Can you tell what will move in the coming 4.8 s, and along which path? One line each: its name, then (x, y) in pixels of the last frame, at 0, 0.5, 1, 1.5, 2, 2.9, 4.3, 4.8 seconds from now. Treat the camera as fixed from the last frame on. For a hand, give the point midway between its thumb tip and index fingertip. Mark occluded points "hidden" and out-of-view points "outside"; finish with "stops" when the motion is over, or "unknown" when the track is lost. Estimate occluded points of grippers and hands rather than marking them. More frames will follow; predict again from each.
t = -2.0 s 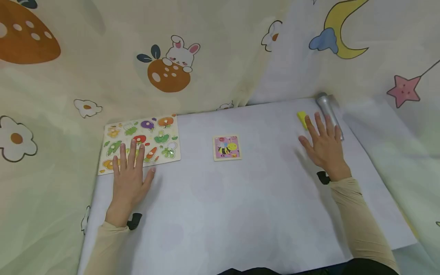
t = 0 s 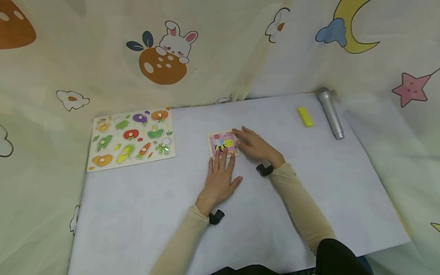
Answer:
pink corner jigsaw piece with red spot: (215, 137) (215, 137) (215, 137) (213, 137) (214, 136) (215, 134) (240, 129) (242, 130)
right hand: (236, 136) (223, 132) (214, 137) (212, 137) (213, 137) (213, 136) (243, 127) (244, 129)

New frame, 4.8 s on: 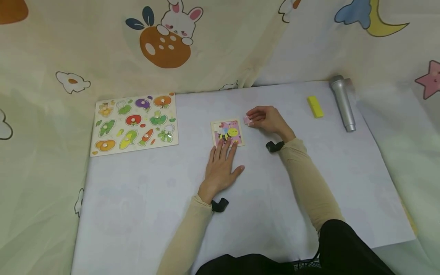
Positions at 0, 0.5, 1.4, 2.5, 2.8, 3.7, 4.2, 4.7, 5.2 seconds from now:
pink edge jigsaw piece with tabs: (227, 125) (227, 125) (227, 125) (227, 125) (226, 125) (226, 124) (226, 125) (228, 120) (243, 117)
right hand: (250, 119) (250, 122) (252, 121) (227, 125) (225, 126) (225, 126) (227, 125) (229, 120) (245, 118)

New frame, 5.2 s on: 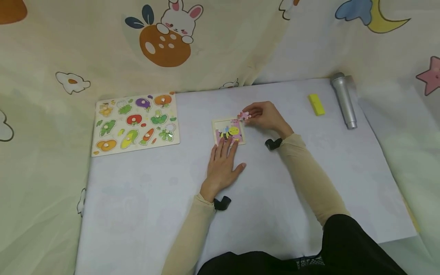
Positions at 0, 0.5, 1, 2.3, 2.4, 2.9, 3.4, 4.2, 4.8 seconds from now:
pink edge jigsaw piece with tabs: (244, 115) (260, 115) (262, 119) stops
right hand: (246, 117) (262, 116) (265, 119) (257, 116) (250, 117) (235, 124) stops

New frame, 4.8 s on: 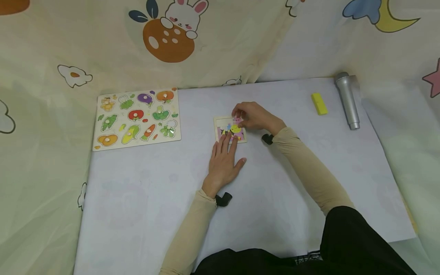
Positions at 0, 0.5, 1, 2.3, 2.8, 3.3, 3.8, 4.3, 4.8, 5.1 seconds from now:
pink corner jigsaw piece with yellow tab: (237, 120) (238, 120) (238, 119) (243, 118) (270, 107) (281, 114) (278, 117) stops
right hand: (237, 121) (238, 121) (238, 120) (246, 118) (274, 106) (284, 112) (282, 116) (282, 113) (257, 112) (237, 117)

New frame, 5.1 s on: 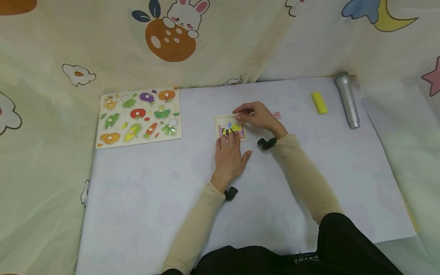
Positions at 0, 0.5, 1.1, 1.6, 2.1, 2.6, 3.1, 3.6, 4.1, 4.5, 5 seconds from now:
jigsaw piece with striped bee tail: (223, 130) (223, 130) (223, 129) (223, 127) (239, 113) (257, 118) (256, 125) (255, 128) stops
right hand: (237, 116) (227, 122) (226, 125) (227, 124) (242, 111) (260, 116) (263, 122) (260, 129) (257, 130) (260, 130) (260, 129)

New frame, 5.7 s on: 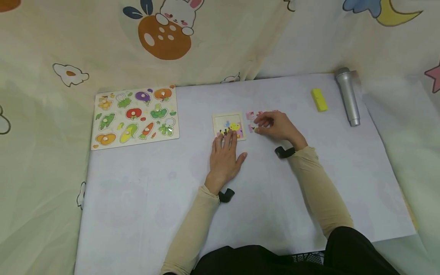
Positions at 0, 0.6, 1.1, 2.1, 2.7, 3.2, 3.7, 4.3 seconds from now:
jigsaw piece with bee body and blue wing: (228, 126) (228, 126) (228, 126) (228, 126) (229, 127) (229, 127) (242, 119) (264, 121)
right hand: (258, 126) (238, 120) (231, 125) (230, 123) (230, 124) (230, 124) (243, 112) (269, 113)

